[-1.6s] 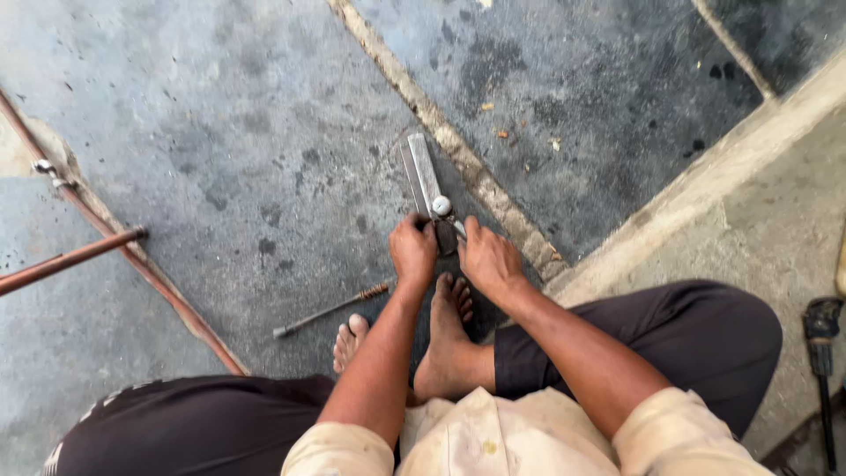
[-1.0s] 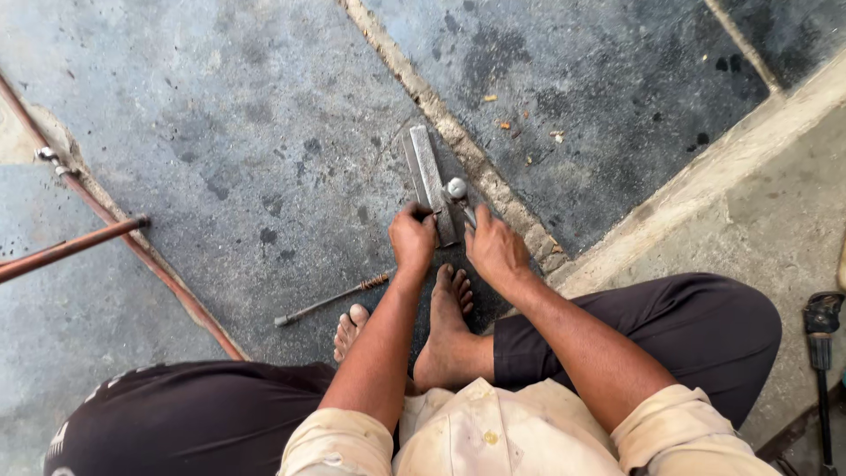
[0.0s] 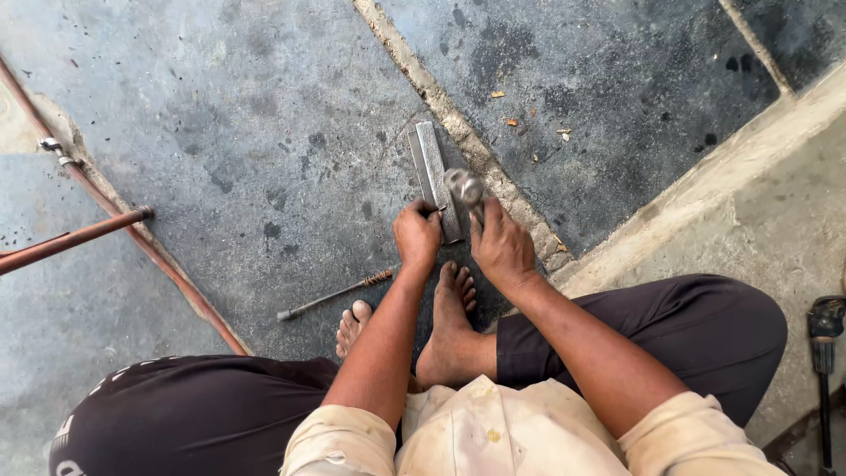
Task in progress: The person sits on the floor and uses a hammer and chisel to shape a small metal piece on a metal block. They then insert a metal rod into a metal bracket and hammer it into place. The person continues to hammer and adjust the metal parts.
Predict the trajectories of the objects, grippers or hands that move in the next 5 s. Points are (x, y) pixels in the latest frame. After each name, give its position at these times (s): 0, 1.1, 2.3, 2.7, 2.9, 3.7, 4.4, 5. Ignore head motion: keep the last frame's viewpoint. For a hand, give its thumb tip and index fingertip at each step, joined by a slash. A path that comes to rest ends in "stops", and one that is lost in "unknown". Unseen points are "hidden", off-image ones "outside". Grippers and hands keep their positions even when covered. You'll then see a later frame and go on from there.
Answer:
steel hammer: (473, 202) (470, 200) (567, 218) stops
metal rod with spring and rusty bracket: (350, 288) (350, 288) (350, 288) (343, 296) (345, 296) (504, 248) (516, 258) (517, 248)
small metal pin: (442, 209) (441, 208) (465, 203) (501, 193) hidden hidden hidden hidden
left hand: (436, 212)/(432, 209) (435, 212)/(431, 213) (465, 205)/(462, 204) (406, 271)/(396, 240) (394, 266)/(394, 255) (504, 248)/(490, 237) (503, 264)/(499, 241) (491, 256)/(505, 232)
right hand: (474, 221)/(484, 208) (471, 220)/(485, 200) (468, 199)/(467, 196) (490, 212)/(491, 195) (510, 267)/(518, 241) (523, 225)/(527, 222) (526, 236)/(533, 229) (524, 237)/(532, 228)

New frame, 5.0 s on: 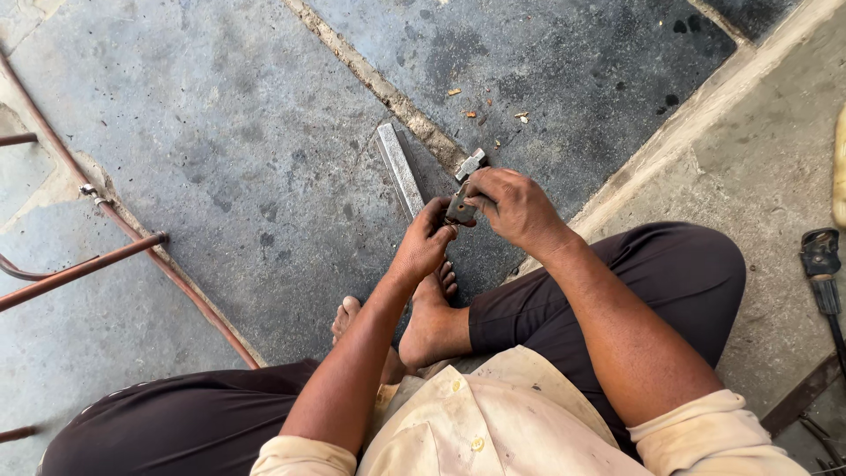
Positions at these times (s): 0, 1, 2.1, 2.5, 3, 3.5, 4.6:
metal rod with spring and rusty bracket: (456, 212) (458, 199) (414, 228) (412, 225) (420, 224) (410, 215) (412, 211)
left hand: (451, 232)/(461, 208) (460, 212)/(455, 212) (425, 242)/(419, 236) (425, 240)/(419, 237) (423, 238)/(419, 238) (414, 229)/(410, 231) (423, 230)/(414, 221)
right hand: (465, 204)/(470, 194) (484, 183)/(494, 178) (448, 216)/(454, 210) (448, 215)/(457, 208) (451, 204)/(456, 195) (451, 224)/(444, 214) (446, 220)/(468, 187)

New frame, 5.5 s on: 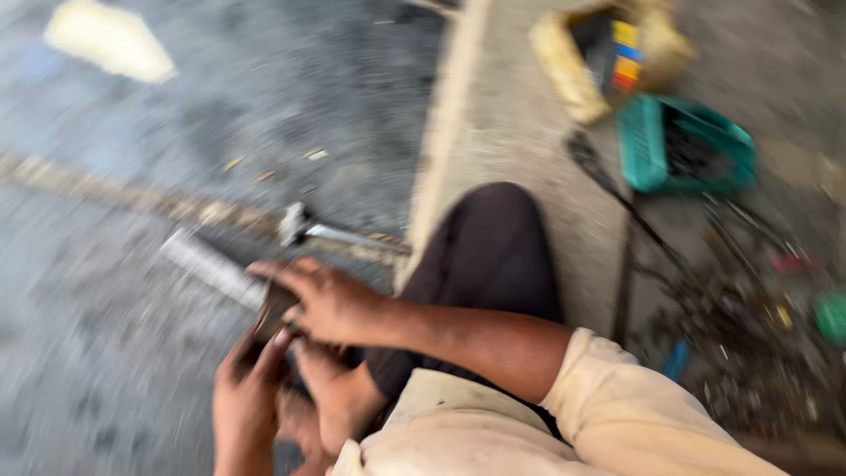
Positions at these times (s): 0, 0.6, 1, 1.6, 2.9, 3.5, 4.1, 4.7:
steel hammer: (337, 235) (337, 235) (337, 235) (337, 235) (337, 235) (320, 229) (277, 279) (273, 271)
metal rod with spring and rusty bracket: (271, 317) (276, 305) (267, 288) (261, 282) (254, 285) (261, 285) (256, 290) (252, 293)
left hand: (284, 335)/(285, 325) (279, 319)/(285, 318) (269, 299)/(273, 291) (276, 292)/(281, 282) (258, 292)/(255, 297) (256, 295)/(250, 294) (250, 296)/(248, 295) (248, 295)/(246, 295)
right hand: (298, 314)/(264, 268) (551, 183)/(555, 180) (440, 153)/(440, 153) (272, 281)/(277, 273) (259, 288)/(253, 280) (325, 241)/(329, 222) (283, 291)/(292, 274) (281, 292)/(287, 273)

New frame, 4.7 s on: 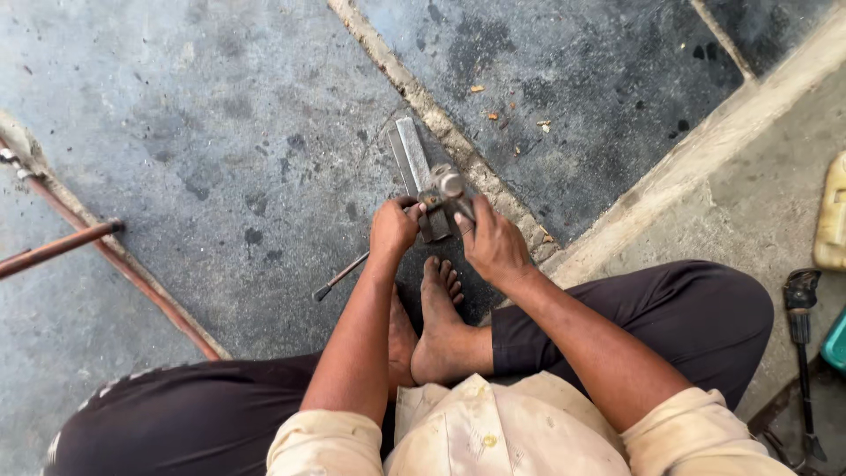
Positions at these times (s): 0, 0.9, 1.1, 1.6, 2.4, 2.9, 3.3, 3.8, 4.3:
steel hammer: (459, 200) (534, 189) (469, 188) stops
metal rod with spring and rusty bracket: (424, 204) (480, 132) (561, 141) (540, 201) (472, 221) (457, 223) (417, 213) (397, 195) (407, 197)
left hand: (423, 203)/(417, 202) (487, 152)/(492, 167) (557, 173)/(562, 181) (541, 228)/(519, 221) (462, 226)/(463, 241) (454, 238)/(453, 227) (411, 230)/(409, 220) (396, 206)/(391, 197) (405, 207)/(397, 206)
right hand: (462, 222)/(472, 210) (489, 214)/(500, 206) (552, 234)/(558, 210) (570, 195)/(552, 186) (491, 225)/(485, 206) (471, 228)/(473, 214) (439, 212)/(443, 201) (437, 123)/(436, 127) (422, 184)/(427, 180)

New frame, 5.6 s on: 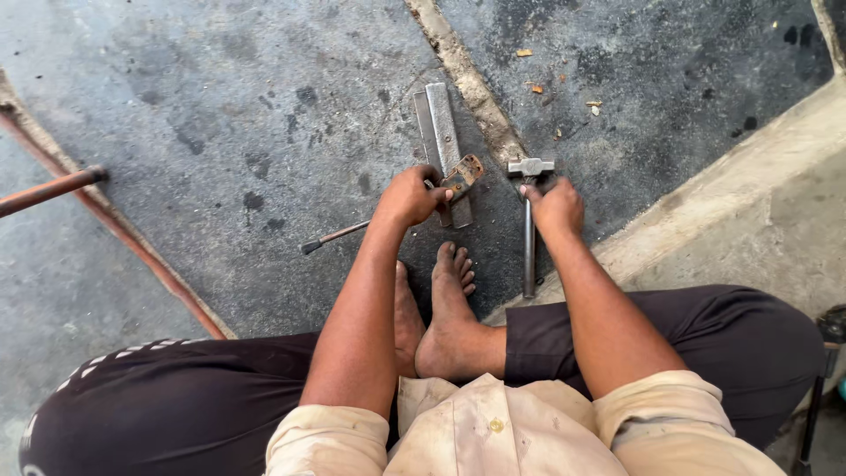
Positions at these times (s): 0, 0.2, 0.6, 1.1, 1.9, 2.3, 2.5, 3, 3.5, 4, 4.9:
steel hammer: (530, 222) (532, 225) (476, 143) (476, 135) (472, 149) (553, 193) (551, 181) (546, 150) (546, 150) (527, 160) (493, 202)
right hand: (522, 188)/(558, 180) (516, 191)/(538, 181) (481, 157)/(496, 135) (475, 155)/(491, 134) (479, 156)/(493, 138) (526, 148)/(537, 157) (512, 137)/(513, 128) (469, 167)/(476, 160) (472, 190)/(480, 187) (510, 172)/(529, 156) (494, 218)/(510, 205)

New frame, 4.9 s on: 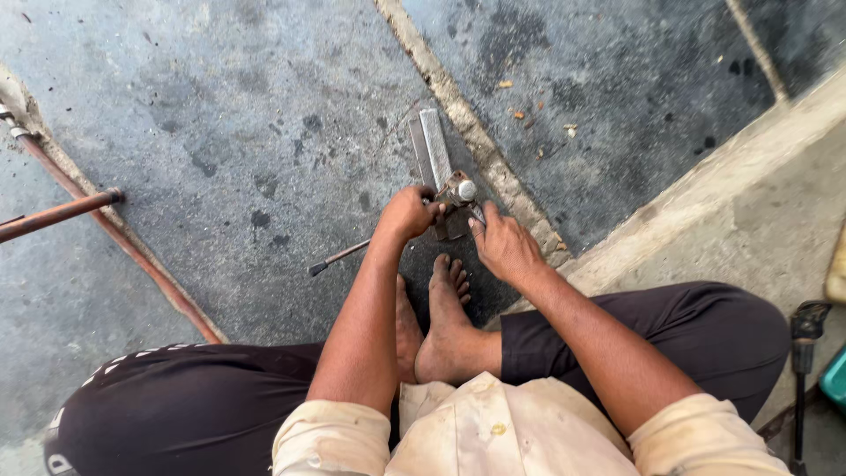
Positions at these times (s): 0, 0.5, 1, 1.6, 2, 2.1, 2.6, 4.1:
steel hammer: (473, 206) (488, 188) (493, 184) (477, 206) (483, 188) (472, 205) (479, 207) (517, 221)
metal rod with spring and rusty bracket: (446, 198) (445, 201) (446, 200) (446, 201) (448, 200) (445, 202) (447, 201) outside
left hand: (443, 206)/(433, 194) (442, 204)/(436, 198) (444, 202)/(437, 195) (445, 203)/(440, 196) (446, 203)/(439, 196) (447, 203)/(440, 196) (448, 200)/(443, 196) (516, 169)/(498, 146)
right hand: (475, 222)/(489, 211) (484, 215)/(492, 206) (488, 214)/(497, 203) (477, 223)/(489, 210) (478, 212)/(495, 202) (473, 217)/(491, 208) (479, 218)/(495, 200) (820, 459)/(837, 463)

